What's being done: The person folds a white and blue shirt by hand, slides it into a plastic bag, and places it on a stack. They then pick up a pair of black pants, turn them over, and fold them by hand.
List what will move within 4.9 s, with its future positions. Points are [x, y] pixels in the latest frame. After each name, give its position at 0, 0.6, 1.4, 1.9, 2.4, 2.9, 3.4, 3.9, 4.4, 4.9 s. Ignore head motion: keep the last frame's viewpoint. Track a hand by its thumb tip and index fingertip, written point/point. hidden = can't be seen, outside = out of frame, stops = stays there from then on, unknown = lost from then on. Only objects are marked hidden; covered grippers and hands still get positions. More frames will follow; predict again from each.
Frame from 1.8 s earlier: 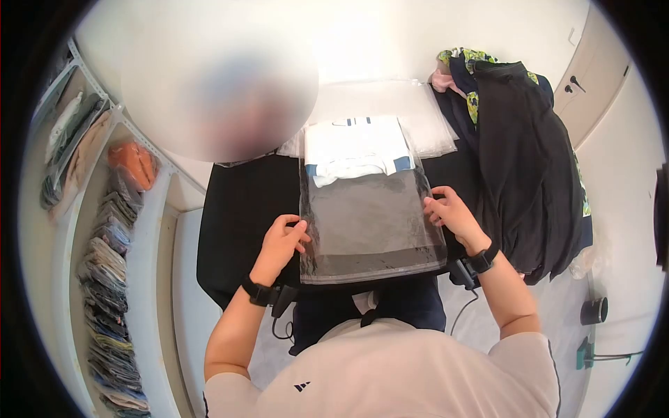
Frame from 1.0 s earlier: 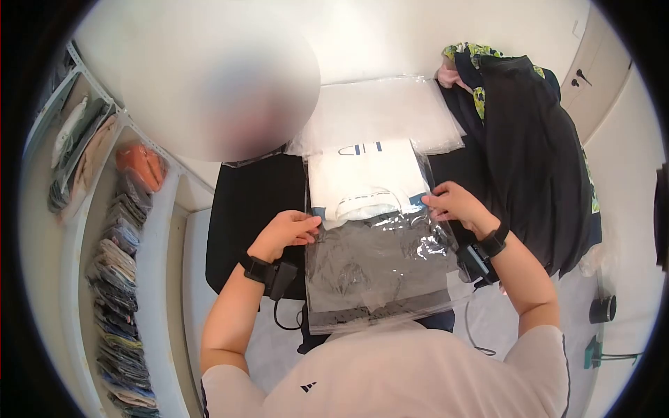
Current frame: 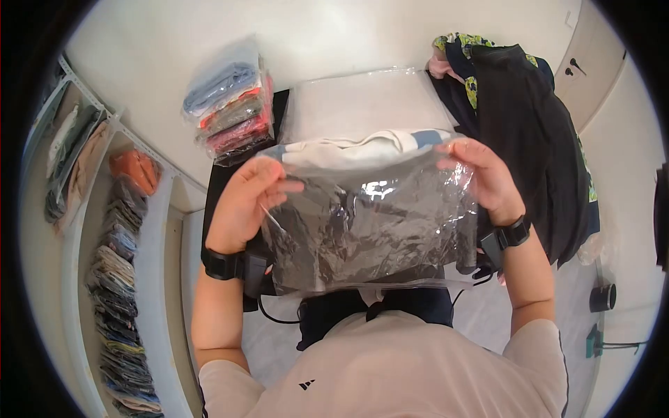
white and blue shirt in clear plastic bag: [368, 183] [365, 214] [365, 208] [367, 201] [364, 199] stops
left hand: [271, 165]/[278, 171] [292, 255]/[284, 226] [299, 229]/[308, 247] [298, 214]/[305, 241] [354, 215]/[350, 177] [353, 233]/[358, 193] unknown
right hand: [461, 143]/[448, 144] [453, 231]/[453, 211] [447, 220]/[440, 230] [436, 216]/[446, 196] [377, 222]/[370, 194] [383, 222]/[371, 193] [383, 220]/[371, 192] [389, 217]/[370, 185] [385, 216]/[369, 186] [392, 230]/[375, 197]

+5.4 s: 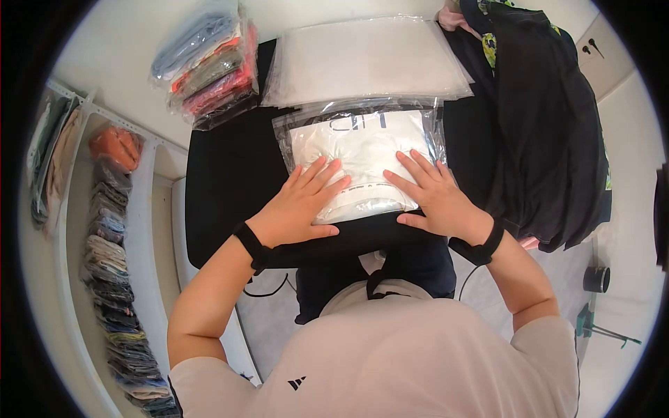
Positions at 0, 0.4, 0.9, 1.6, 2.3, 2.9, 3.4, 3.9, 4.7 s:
white and blue shirt in clear plastic bag: [362, 160] [363, 161] [374, 179] [325, 154] [349, 180] [351, 178] [354, 178] [353, 173] [168, 6]
left hand: [332, 230]/[347, 179] [327, 225]/[350, 188] [296, 221]/[304, 209] [270, 218]/[269, 189] [266, 189]/[279, 201] [284, 202]/[287, 202] [286, 205]/[284, 207] [292, 184]/[314, 181] [150, 28]/[158, 24]
right hand: [401, 215]/[389, 173] [410, 217]/[393, 174] [463, 228]/[442, 168] [398, 163]/[408, 163] [429, 171]/[418, 184] [429, 187]/[427, 184] [429, 194]/[424, 198] [434, 193]/[427, 200] [451, 126]/[434, 125]

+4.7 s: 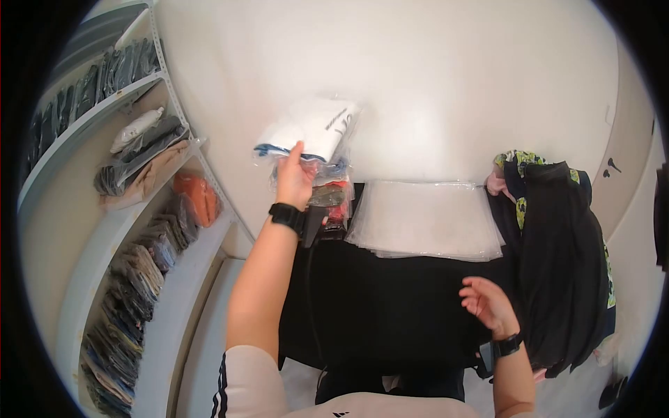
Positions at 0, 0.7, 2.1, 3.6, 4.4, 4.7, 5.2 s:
white and blue shirt in clear plastic bag: [309, 131] [311, 142] [310, 147] stops
black garment with white stitching: [562, 261] [562, 261] [560, 277] [441, 348] [436, 347] [453, 326] [475, 297]
left hand: [298, 145]/[301, 143] [315, 144]/[325, 157] [378, 278]/[381, 273] [404, 344]/[410, 335] [400, 312]/[398, 312] [367, 258]/[357, 243] [192, 86]/[184, 63]
right hand: [478, 282]/[467, 281] [483, 292]/[476, 292] [559, 257]/[563, 256] [498, 323]/[506, 325] [517, 349]/[515, 346] [625, 304]/[619, 297] unknown

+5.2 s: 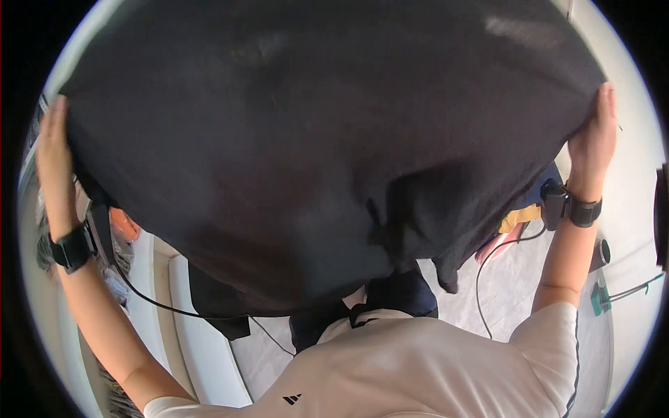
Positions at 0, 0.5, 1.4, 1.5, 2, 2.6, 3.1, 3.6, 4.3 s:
black garment with white stitching: [324, 152] [326, 214] [395, 179] [405, 155] [382, 170] [390, 168] [376, 182] [360, 177] [350, 159]
left hand: [63, 109]/[56, 97] [120, 134]/[118, 128] [339, 106]/[334, 93] [327, 114]/[322, 100] [287, 117]/[286, 113] [317, 91]/[315, 88] [292, 180]/[288, 186] [236, 132]/[239, 135] [248, 122]/[253, 129]
right hand: [603, 86]/[588, 70] [505, 221]/[508, 211] [499, 142]/[497, 140] [480, 125]/[480, 119] [460, 96]/[460, 98] [489, 87]/[497, 84] [419, 189]/[416, 180] [354, 105]/[358, 101] [395, 39]/[398, 30]

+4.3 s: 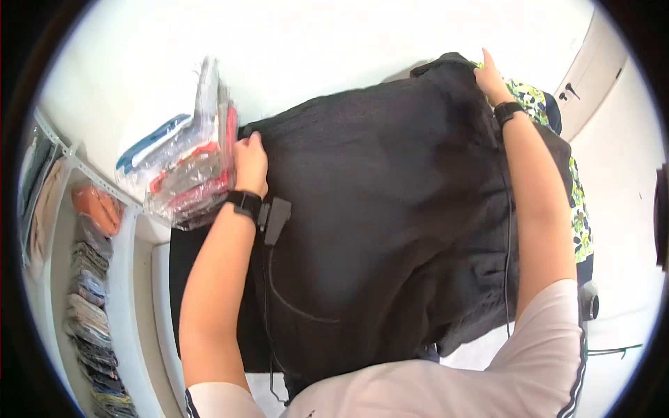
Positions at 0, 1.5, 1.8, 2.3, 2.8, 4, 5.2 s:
black garment with white stitching: [392, 214] [424, 248] [424, 260] [444, 320] [422, 323] [381, 339] [406, 278]
left hand: [256, 134]/[263, 144] [282, 380]/[279, 366] [239, 390]/[246, 372] outside/[243, 409] outside/[255, 408] outside [235, 352]/[231, 340]
right hand: [477, 60]/[481, 49] [523, 302]/[522, 302] [489, 320]/[494, 309] [590, 345]/[595, 337] [576, 365]/[579, 354] [590, 356]/[589, 345] [570, 287]/[567, 277]

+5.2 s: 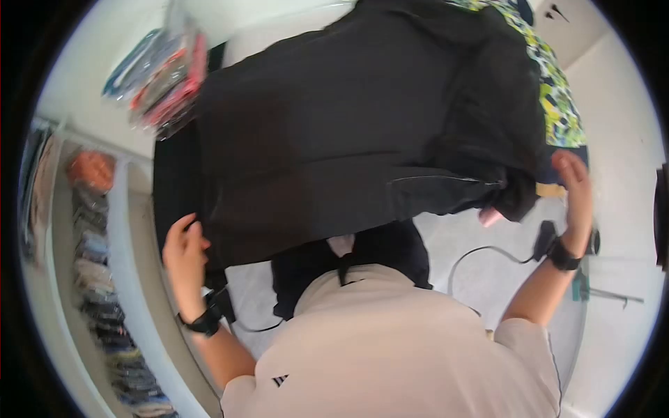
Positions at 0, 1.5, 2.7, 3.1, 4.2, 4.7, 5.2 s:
black garment with white stitching: [366, 131] [392, 115] [429, 88] [454, 100] [434, 79] [376, 117] [365, 113]
left hand: [195, 222]/[195, 214] [231, 197]/[222, 186] [417, 18]/[409, 9] outside outside outside [219, 173]/[213, 165]
right hand: [560, 150]/[556, 142] [504, 129]/[507, 123] [557, 138]/[544, 143] [559, 135]/[542, 141] [541, 122]/[546, 127] [542, 127]/[545, 129] [535, 123]/[544, 129]

